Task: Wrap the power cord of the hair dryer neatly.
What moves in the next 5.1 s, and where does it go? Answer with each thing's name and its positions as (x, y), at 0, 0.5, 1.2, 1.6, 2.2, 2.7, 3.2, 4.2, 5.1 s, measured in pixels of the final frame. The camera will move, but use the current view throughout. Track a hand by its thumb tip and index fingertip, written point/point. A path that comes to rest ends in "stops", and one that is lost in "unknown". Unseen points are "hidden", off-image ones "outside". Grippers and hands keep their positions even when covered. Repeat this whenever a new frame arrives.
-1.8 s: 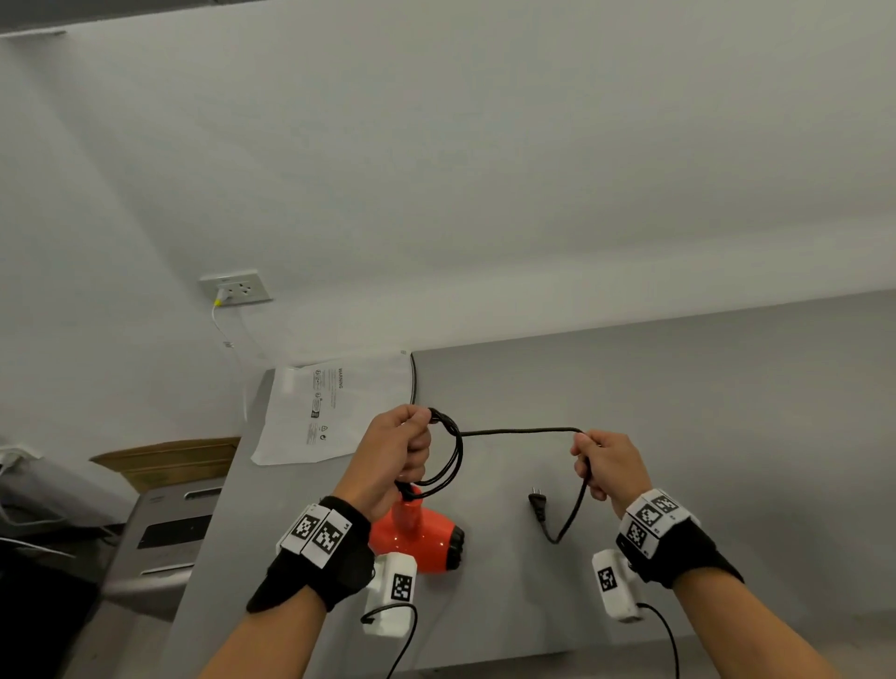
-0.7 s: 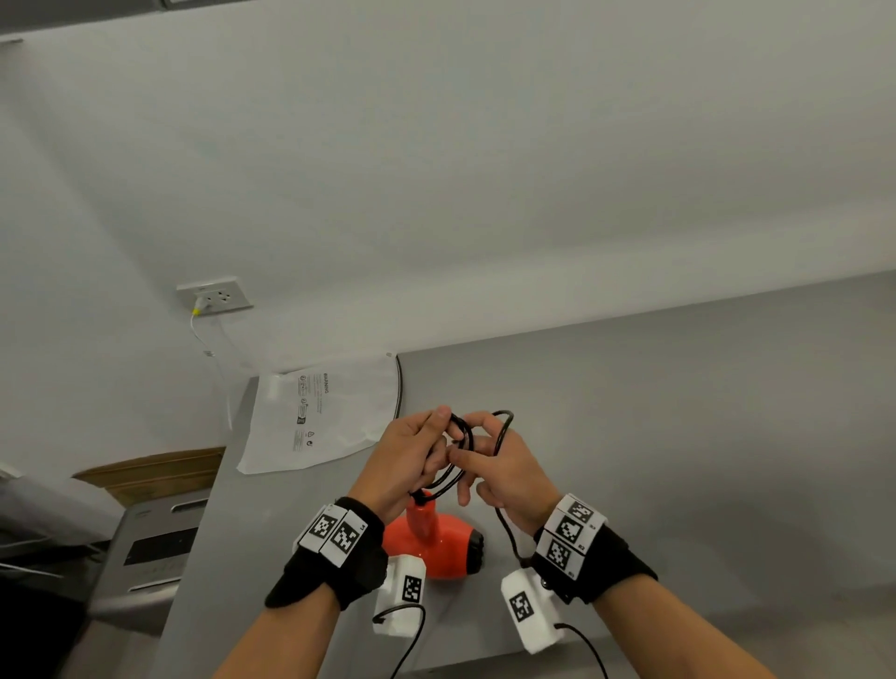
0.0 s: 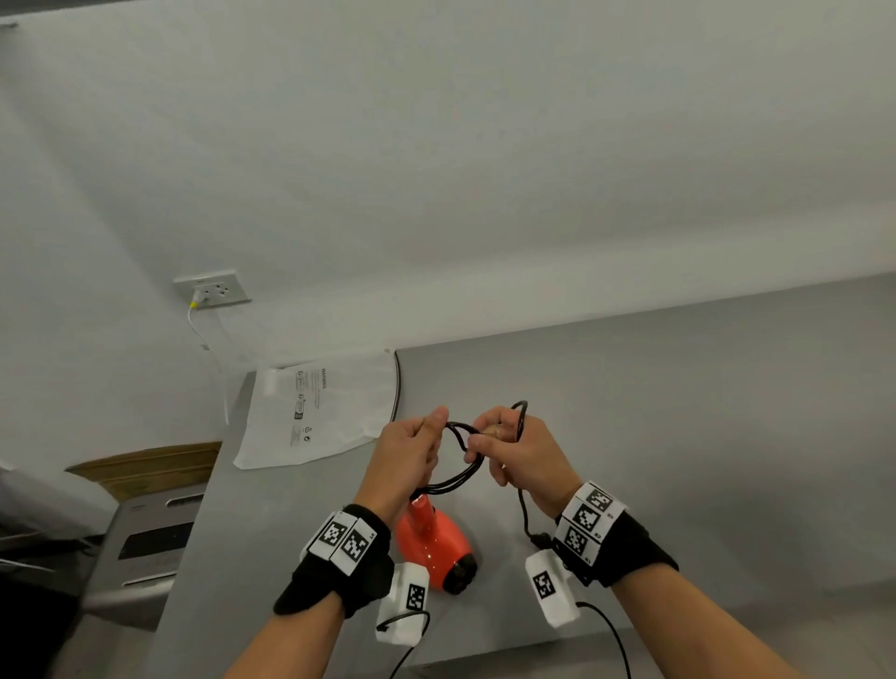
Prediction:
orange hair dryer with black cord: (433, 540) (410, 541) (386, 493) (410, 509) (435, 524) (455, 524) (417, 501) (388, 473) (428, 499)
left hand: (444, 408)/(427, 448) (426, 411)/(428, 437) (365, 362)/(371, 383) (397, 376)/(402, 397) (433, 389)/(438, 411) (451, 399)/(458, 421) (403, 372)/(416, 391) (362, 340)/(380, 352) (422, 372)/(438, 387)
right hand: (474, 437)/(475, 436) (596, 407)/(582, 436) (614, 475)/(620, 508) (595, 449)/(587, 510) (466, 441)/(466, 437) (463, 439)/(477, 431) (468, 512)/(481, 528) (582, 528)/(583, 535) (486, 442)/(473, 459)

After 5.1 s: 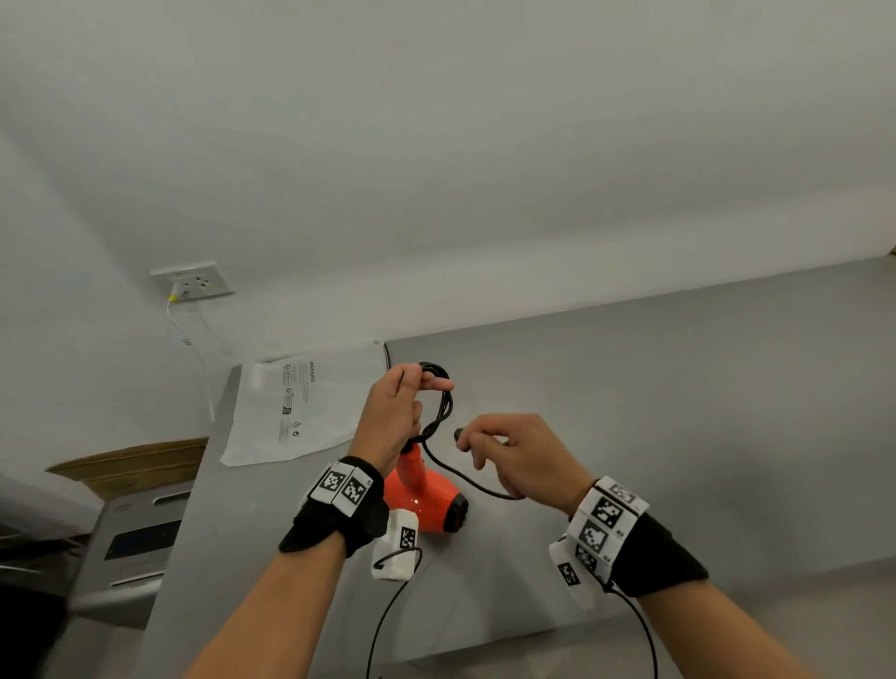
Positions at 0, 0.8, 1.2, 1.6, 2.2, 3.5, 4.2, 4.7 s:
left hand: (412, 364)/(429, 380) (422, 366)/(440, 384) (442, 373)/(450, 398) (422, 365)/(439, 393) (318, 358)/(331, 357) (347, 342)/(362, 366) (443, 385)/(444, 388) (432, 370)/(455, 399)
right hand: (479, 435)/(465, 453) (471, 416)/(450, 427) (462, 409)/(469, 405) (450, 382)/(447, 404) (446, 380)/(451, 401) (470, 368)/(460, 387) (456, 374)/(449, 398) (458, 373)/(460, 403)

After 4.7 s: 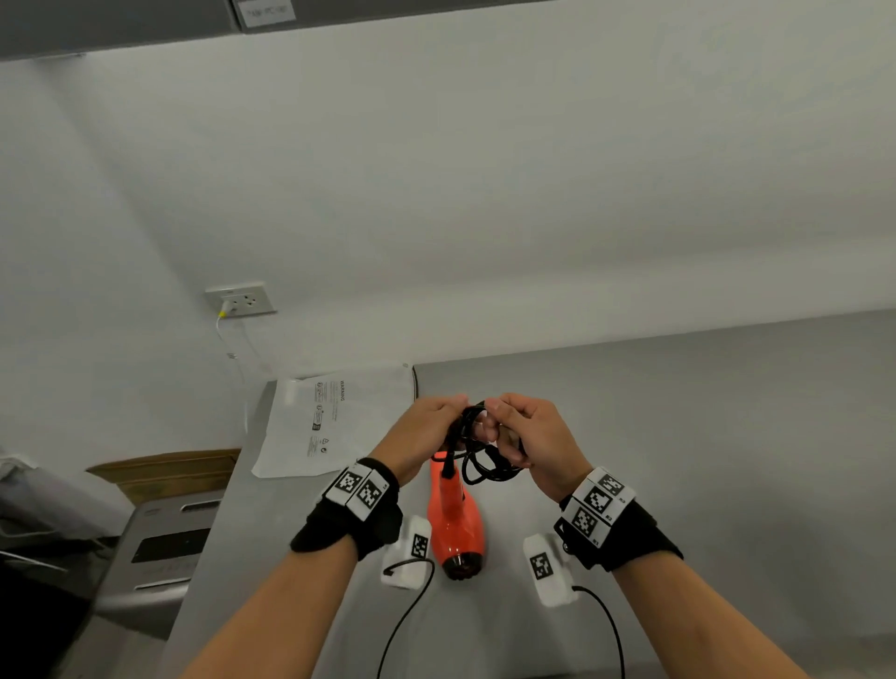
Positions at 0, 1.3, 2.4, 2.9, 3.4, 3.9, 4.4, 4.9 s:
orange hair dryer with black cord: (455, 521) (466, 525) (472, 544) (461, 561) (463, 563) (466, 563) (455, 576) (457, 573)
left hand: (464, 395)/(485, 425) (480, 434)/(465, 443) (482, 444)/(482, 458) (474, 509)/(510, 462) (487, 434)/(508, 430) (468, 443)/(491, 443) (480, 453)/(496, 461) (469, 433)/(490, 433)
right hand: (490, 399)/(491, 429) (508, 394)/(504, 430) (557, 381)/(545, 403) (563, 381)/(556, 394) (491, 420)/(479, 424) (508, 429)/(512, 443) (533, 409)/(531, 425) (493, 438)/(481, 420)

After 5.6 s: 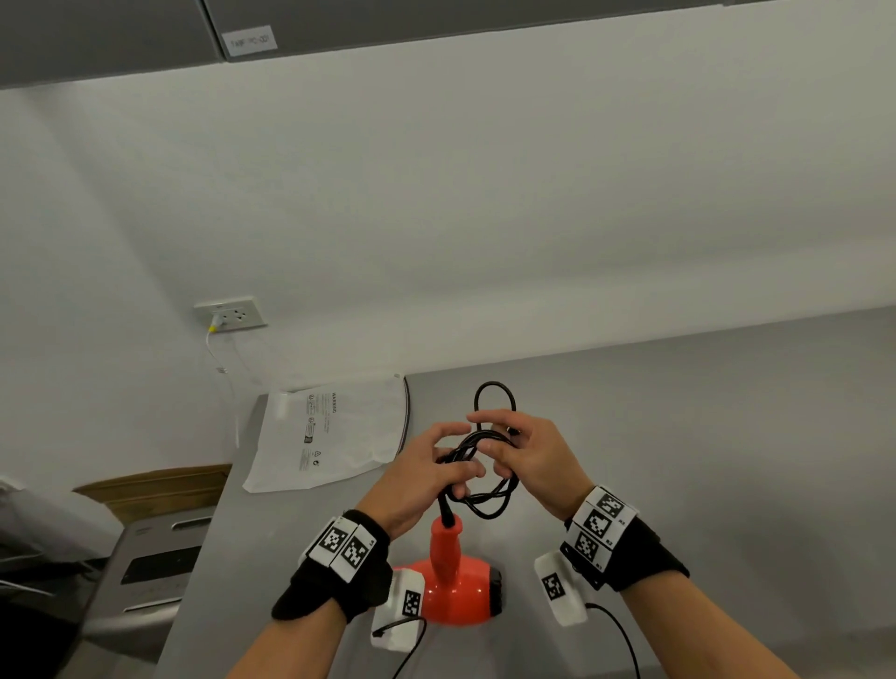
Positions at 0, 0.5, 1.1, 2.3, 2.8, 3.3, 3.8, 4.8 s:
orange hair dryer with black cord: (449, 584) (449, 583) (448, 581) (448, 568) (448, 565) (445, 567) (440, 551) (445, 547)
left hand: (475, 466)/(471, 430) (470, 431)/(478, 440) (469, 444)/(466, 445) (451, 421)/(467, 432) (458, 420)/(476, 423) (458, 420)/(469, 436) (437, 415)/(443, 436) (443, 410)/(469, 418)
right hand: (483, 441)/(473, 416) (477, 439)/(471, 435) (494, 429)/(492, 435) (508, 406)/(505, 429) (479, 449)/(492, 445) (472, 448)/(469, 453) (511, 481)/(532, 520) (524, 468)/(515, 461)

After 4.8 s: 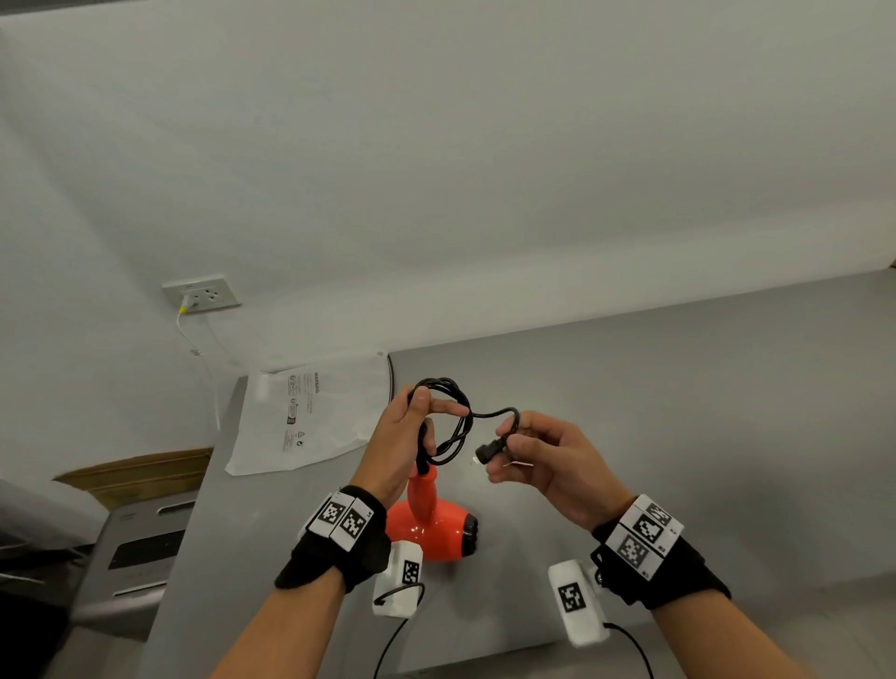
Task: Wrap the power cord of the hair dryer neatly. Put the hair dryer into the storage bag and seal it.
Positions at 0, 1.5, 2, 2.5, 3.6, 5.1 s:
orange hair dryer with black cord: (427, 524) (423, 500) (433, 503) (428, 504) (451, 508) (514, 564)
left hand: (423, 386)/(449, 393) (399, 381)/(414, 392) (422, 384)/(440, 394) (442, 397)/(435, 384) (469, 420)/(470, 401) (516, 572)/(486, 490)
right hand: (505, 442)/(497, 435) (472, 500)/(489, 516) (466, 449)/(446, 470) (456, 430)/(449, 437) (462, 441)/(463, 404) (632, 504)/(640, 489)

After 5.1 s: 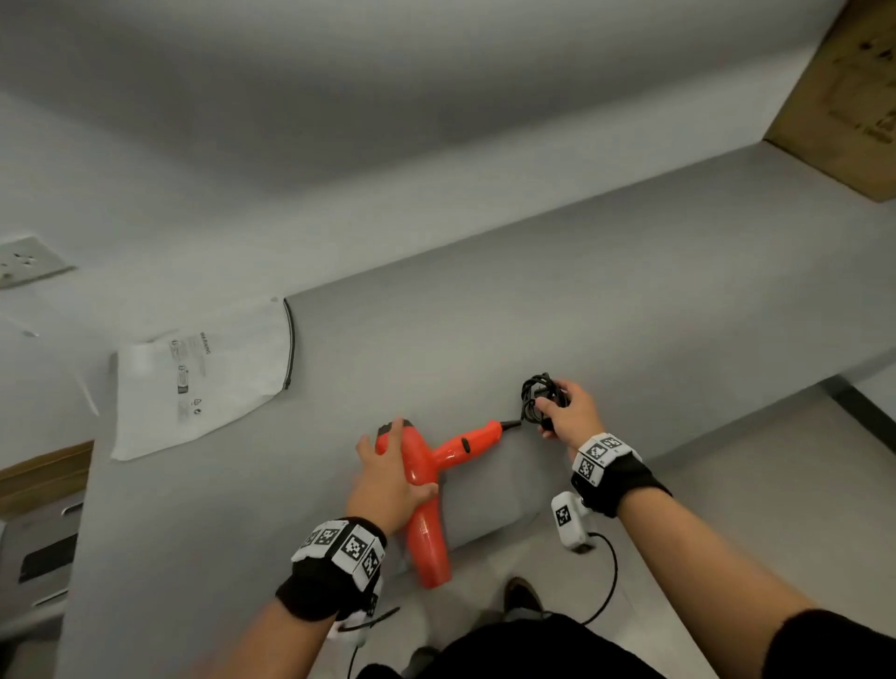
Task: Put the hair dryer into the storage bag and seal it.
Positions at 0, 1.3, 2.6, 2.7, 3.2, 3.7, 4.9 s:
orange hair dryer with black cord: (424, 483) (413, 447) stops
white zip storage bag: (204, 377) (204, 377) (344, 351) (360, 348) (364, 363) (342, 372) (321, 394)

